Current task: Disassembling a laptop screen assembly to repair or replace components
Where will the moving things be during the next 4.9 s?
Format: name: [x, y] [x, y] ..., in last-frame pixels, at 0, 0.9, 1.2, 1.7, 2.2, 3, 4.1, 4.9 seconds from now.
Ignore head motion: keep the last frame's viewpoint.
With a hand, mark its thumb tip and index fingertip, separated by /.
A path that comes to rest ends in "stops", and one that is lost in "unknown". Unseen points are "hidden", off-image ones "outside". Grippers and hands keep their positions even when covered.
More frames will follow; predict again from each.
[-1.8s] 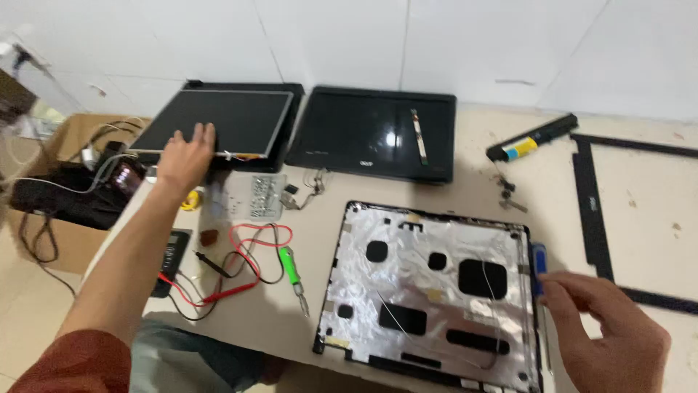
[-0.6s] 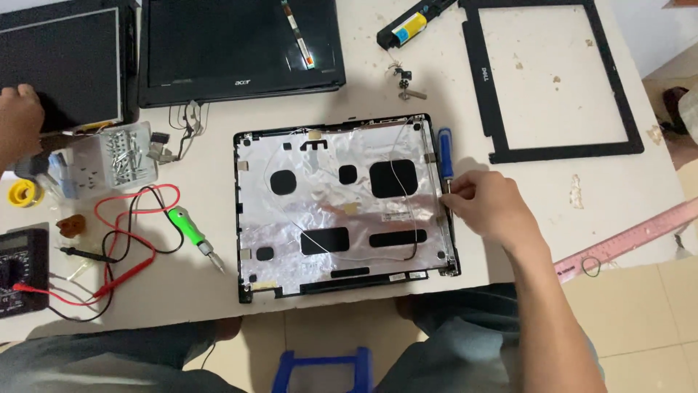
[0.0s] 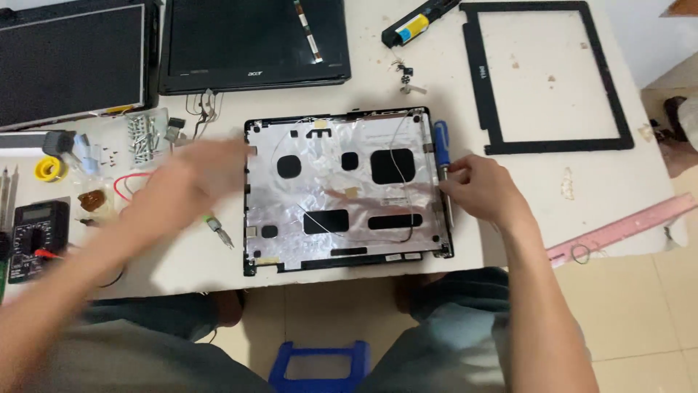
blue-handled screwdriver: [444, 164] [444, 164] [444, 164] [444, 168] [435, 170] [512, 235] [486, 254] [464, 183]
left hand: [225, 178]/[239, 152] [345, 261]/[338, 258] [341, 262]/[339, 258] [398, 277]/[403, 267] [432, 272]/[436, 260] [448, 261]/[445, 254] [447, 256]/[447, 253] [439, 254]/[438, 245]
right hand: [445, 186]/[453, 171] [450, 186]/[458, 159] [447, 190]/[459, 155] [428, 171]/[452, 150] [436, 189]/[427, 160] [473, 249]/[508, 221] [465, 250]/[476, 233] [459, 190]/[465, 165]

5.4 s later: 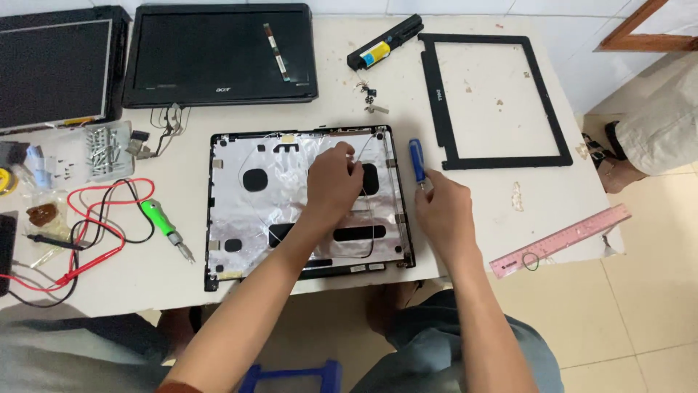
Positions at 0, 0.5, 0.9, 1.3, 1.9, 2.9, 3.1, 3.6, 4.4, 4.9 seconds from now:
blue-handled screwdriver: [420, 178] [366, 156] stops
green-handled screwdriver: [168, 229] [168, 229] [168, 229] [168, 229] [168, 229] [169, 217] [168, 229] [168, 229] [168, 229] [154, 226]
left hand: [359, 163]/[352, 154] [345, 167]/[342, 160] [185, 197]/[190, 186] [209, 171]/[214, 161] [208, 170]/[215, 164] [208, 227]/[209, 206] [241, 225]/[244, 208] [306, 216]/[300, 183] [287, 218]/[277, 181] [211, 205]/[197, 199]
right hand: [419, 193]/[424, 173] [420, 182]/[422, 171] [411, 174]/[424, 166] [386, 152]/[393, 147] [369, 145]/[377, 139] [374, 197]/[384, 190] [378, 188]/[383, 168] [327, 196]/[321, 177] [335, 171]/[340, 139] [407, 195]/[413, 193]

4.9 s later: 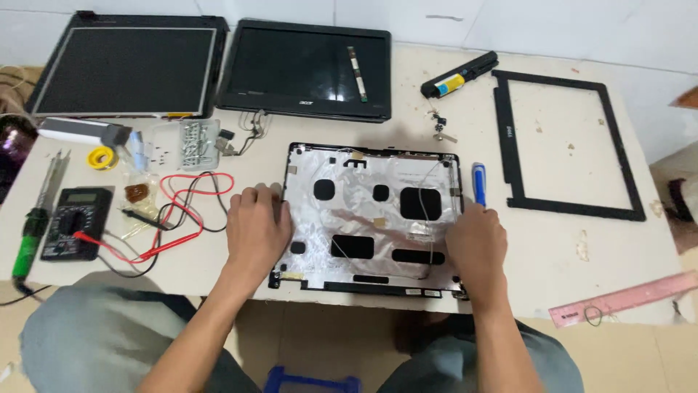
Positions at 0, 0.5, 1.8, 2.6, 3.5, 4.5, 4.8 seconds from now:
foil-lined laptop lid cover: [372, 217] [372, 217] [350, 182] [368, 170] [367, 165] [376, 176] [375, 175]
green-handled screwdriver: [234, 220] [223, 215] [192, 203] stops
left hand: [285, 209]/[273, 201] [230, 218]/[219, 201] [246, 151]/[242, 151] [294, 131]/[277, 122] [487, 162]/[474, 164] [509, 149]/[493, 154] [502, 146]/[495, 141]
right hand: [467, 226]/[472, 225] [468, 225]/[471, 224] [463, 185]/[465, 172] [467, 185]/[479, 168] [468, 221]/[478, 193] [469, 246]/[478, 225] [462, 256]/[474, 234]

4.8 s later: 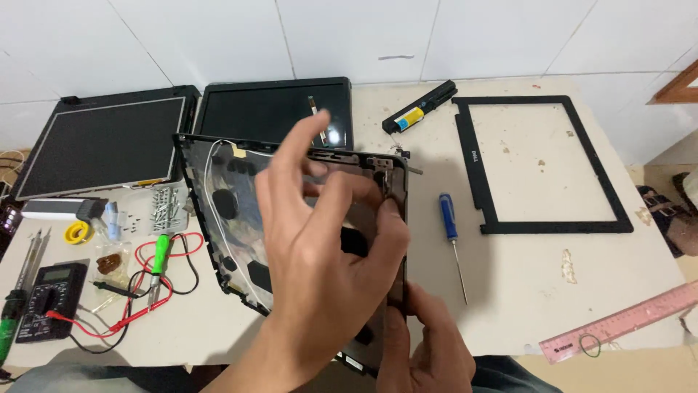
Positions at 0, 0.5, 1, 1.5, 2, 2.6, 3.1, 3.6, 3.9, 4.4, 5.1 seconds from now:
foil-lined laptop lid cover: [290, 237] [303, 235] [297, 236] [298, 237] [314, 238] [320, 266] [321, 267] [313, 271] stops
blue-handled screwdriver: [452, 235] [452, 235] [452, 235] [452, 235] [452, 235] [452, 235] [452, 235] [452, 235] [452, 235] [441, 234] [475, 301]
left hand: [383, 205]/[374, 201] [381, 182]/[385, 200] [374, 187]/[367, 203] [376, 198]/[370, 209] [403, 170]/[399, 174] [393, 322]/[400, 316] [415, 331]/[402, 308] [411, 331]/[406, 300] [404, 330]/[407, 307] [411, 329]/[403, 322] [407, 331]/[412, 291]
right hand: [396, 310]/[405, 284] [403, 305]/[412, 282] [401, 304]/[409, 283] [399, 308]/[409, 285] [417, 266]/[422, 244] [414, 257]/[404, 251] [423, 270]/[416, 256] [417, 270]/[403, 259] [430, 288]/[415, 279] [437, 262]/[453, 251] [453, 315]/[481, 304]

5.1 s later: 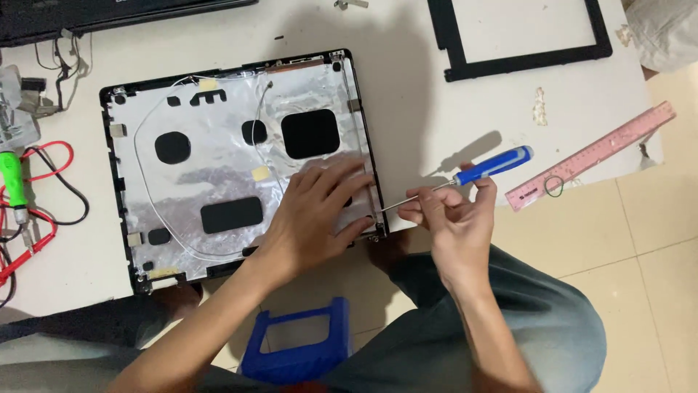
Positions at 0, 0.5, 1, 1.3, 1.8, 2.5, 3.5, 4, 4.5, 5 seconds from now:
blue-handled screwdriver: [462, 177] [460, 185] [461, 201] [461, 196] [462, 207] [465, 198] [455, 226] [424, 211] [405, 178] [419, 186]
left hand: [374, 219]/[376, 174] [371, 218]/[375, 172] [374, 219]/[369, 164] [368, 221]/[368, 167] [369, 222]/[369, 165] [370, 221]/[374, 162] [374, 242]/[373, 220] [375, 244]/[374, 219] [354, 212]/[370, 173] [423, 209]/[437, 175]
right hand: [426, 193]/[457, 176] [421, 197]/[457, 181] [422, 205]/[454, 193] [426, 201]/[459, 191] [421, 205]/[452, 202] [425, 200]/[460, 188] [414, 218]/[445, 213] [393, 216]/[404, 208] [381, 207]/[391, 194] [419, 210]/[412, 193]

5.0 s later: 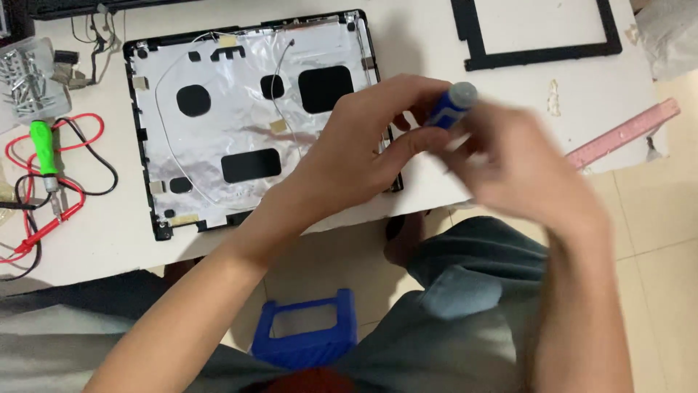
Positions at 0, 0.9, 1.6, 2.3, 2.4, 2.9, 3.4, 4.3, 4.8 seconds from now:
blue-handled screwdriver: [438, 121] [432, 123] [430, 137] [428, 125] [422, 135] [426, 136] [438, 133] [471, 112] hidden
left hand: [446, 131]/[459, 98] [435, 146]/[397, 135] [422, 149]/[440, 126] [405, 156]/[412, 150] [406, 158]/[411, 146] [386, 176]/[390, 175] [381, 178]/[387, 178] [395, 172]/[400, 170] outside
right hand: [437, 151]/[429, 137] [415, 127]/[424, 95] [471, 88]/[459, 48] [400, 124]/[434, 78] [429, 102]/[450, 50] [412, 113]/[425, 63] [442, 101]/[456, 45] [511, 73]/[496, 66] unknown

